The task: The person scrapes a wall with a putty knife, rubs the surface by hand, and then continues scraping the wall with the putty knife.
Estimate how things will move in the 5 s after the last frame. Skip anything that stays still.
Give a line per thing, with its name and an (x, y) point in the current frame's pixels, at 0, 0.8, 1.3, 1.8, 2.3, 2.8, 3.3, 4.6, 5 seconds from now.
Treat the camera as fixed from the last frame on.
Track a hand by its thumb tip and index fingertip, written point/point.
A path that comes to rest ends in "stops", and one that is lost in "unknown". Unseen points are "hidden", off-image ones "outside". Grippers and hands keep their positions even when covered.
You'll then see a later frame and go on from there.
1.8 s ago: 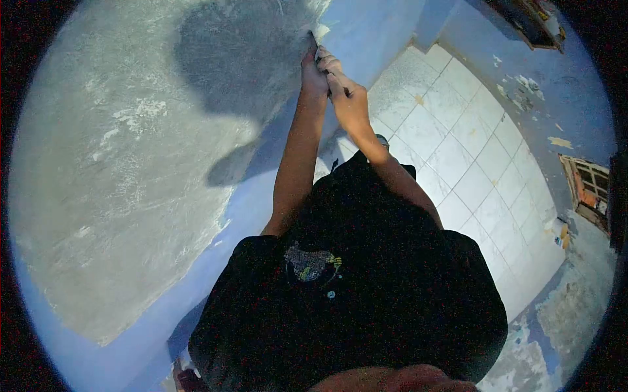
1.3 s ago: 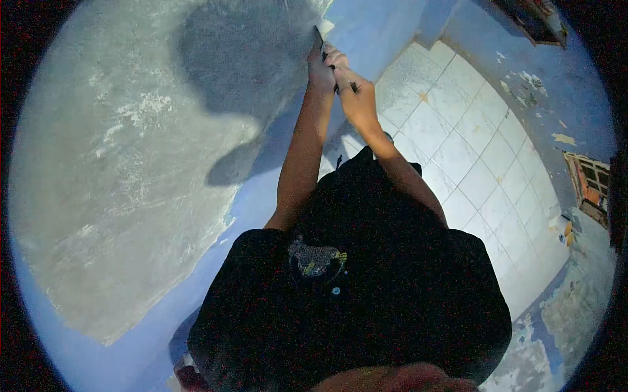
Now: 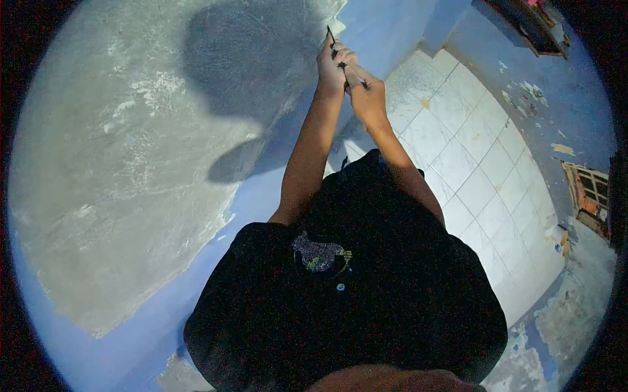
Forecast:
metal putty knife with dark handle: (339, 60) (347, 55) (340, 54) (345, 54) (350, 50) (345, 49) (339, 49) (342, 51) (356, 25)
left hand: (325, 37)/(331, 41) (334, 31)/(339, 40) (328, 27)/(334, 38) (330, 28)/(337, 37) (340, 27)/(343, 33) (336, 24)/(341, 30) (328, 25)/(332, 33) (325, 34)/(335, 41) (336, 5)/(348, 15)
right hand: (347, 70)/(343, 67) (356, 62)/(348, 69) (350, 61)/(341, 69) (355, 60)/(347, 69) (354, 56)/(346, 66) (354, 55)/(346, 62) (351, 60)/(348, 54) (348, 72)/(348, 72) (362, 48)/(361, 51)

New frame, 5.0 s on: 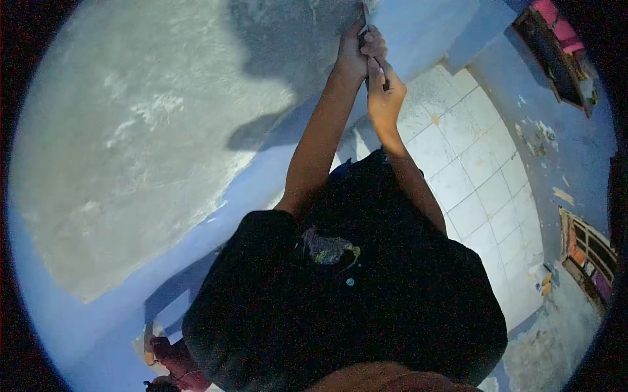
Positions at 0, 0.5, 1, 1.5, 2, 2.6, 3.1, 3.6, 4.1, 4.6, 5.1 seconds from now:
metal putty knife with dark handle: (370, 45) (348, 71) (353, 69) (371, 47) (346, 73) (361, 55) (352, 71) (357, 69) (349, 73) (365, 62) (358, 61)
left hand: (353, 19)/(364, 33) (339, 37)/(347, 55) (346, 32)/(352, 52) (364, 14)/(367, 33) (340, 40)/(344, 58) (355, 25)/(359, 41) (343, 37)/(351, 57) (343, 37)/(353, 55) (344, 36)/(348, 57) (350, 30)/(361, 50) (346, 31)/(356, 48)
right hand: (371, 71)/(369, 74) (351, 92)/(355, 82) (357, 89)/(361, 83) (369, 68)/(373, 60) (348, 94)/(354, 84) (362, 75)/(366, 68) (358, 91)/(361, 83) (366, 90)/(367, 84) (355, 90)/(358, 85) (371, 83)/(372, 79) (366, 82)/(369, 76)

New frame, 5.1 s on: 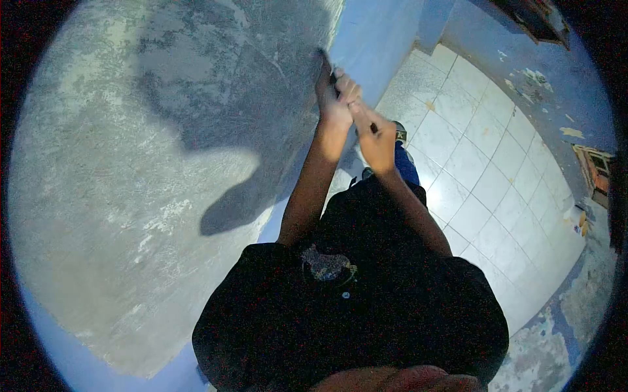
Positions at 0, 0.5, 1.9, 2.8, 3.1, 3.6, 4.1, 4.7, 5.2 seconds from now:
metal putty knife with dark handle: (341, 89) (332, 106) (338, 107) (334, 106) (336, 101) (344, 90) (340, 95) (345, 81) (340, 91)
left hand: (317, 60)/(333, 76) (314, 77)/(324, 93) (317, 82)/(330, 86) (316, 80)/(326, 88) (319, 73)/(328, 87) (320, 70)/(334, 79) (318, 67)/(331, 81) (321, 57)/(336, 78) (319, 58)/(332, 80)
right hand: (356, 110)/(356, 100) (342, 128)/(343, 115) (348, 128)/(347, 117) (349, 126)/(347, 117) (349, 118)/(346, 112) (353, 119)/(350, 113) (354, 117)/(351, 110) (357, 105)/(355, 96) (358, 108)/(355, 109)

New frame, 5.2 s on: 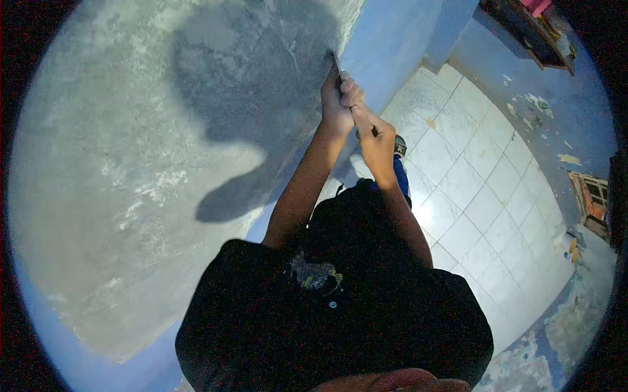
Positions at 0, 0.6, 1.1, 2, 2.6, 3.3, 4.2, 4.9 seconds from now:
metal putty knife with dark handle: (346, 91) (349, 81) (359, 68) (343, 88) (344, 88) (359, 66) (358, 67) (372, 42)
left hand: (331, 58)/(341, 80) (334, 49)/(346, 69) (339, 43)/(355, 56) (329, 65)/(342, 72) (331, 66)/(342, 73) (345, 37)/(359, 53) (343, 44)/(357, 52) (352, 10)/(365, 31)
right hand: (362, 108)/(359, 110) (367, 98)/(362, 101) (370, 92)/(369, 86) (350, 111)/(353, 102) (351, 112)/(355, 100) (369, 87)/(368, 78) (369, 89)/(368, 81) (388, 59)/(384, 63)

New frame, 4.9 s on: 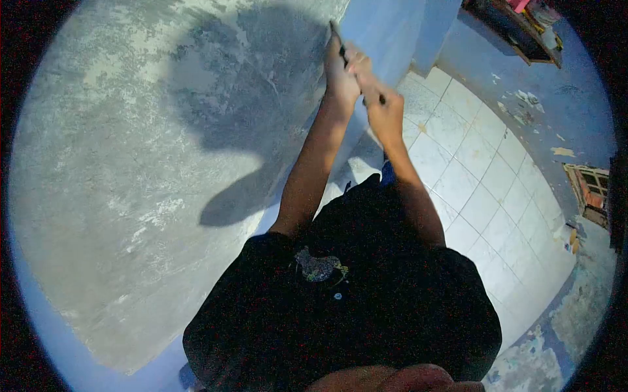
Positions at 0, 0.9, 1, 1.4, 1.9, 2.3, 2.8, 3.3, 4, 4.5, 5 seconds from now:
metal putty knife with dark handle: (349, 61) (355, 57) (346, 75) (347, 68) (354, 72) (349, 72) (351, 63) (349, 69) (347, 65) (352, 56) (352, 54)
left hand: (328, 30)/(343, 50) (333, 33)/(349, 48) (328, 42)/(344, 59) (330, 38)/(346, 55) (327, 43)/(347, 59) (328, 45)/(344, 60) (331, 36)/(344, 54) (330, 39)/(346, 53) (330, 38)/(340, 50) (332, 35)/(342, 47) (335, 34)/(345, 49)
right hand: (365, 78)/(362, 81) (367, 79)/(365, 74) (365, 87)/(363, 80) (364, 86)/(363, 79) (370, 89)/(368, 84) (364, 93)/(364, 86) (364, 84)/(363, 77) (366, 86)/(367, 81) (362, 81)/(360, 78) stops

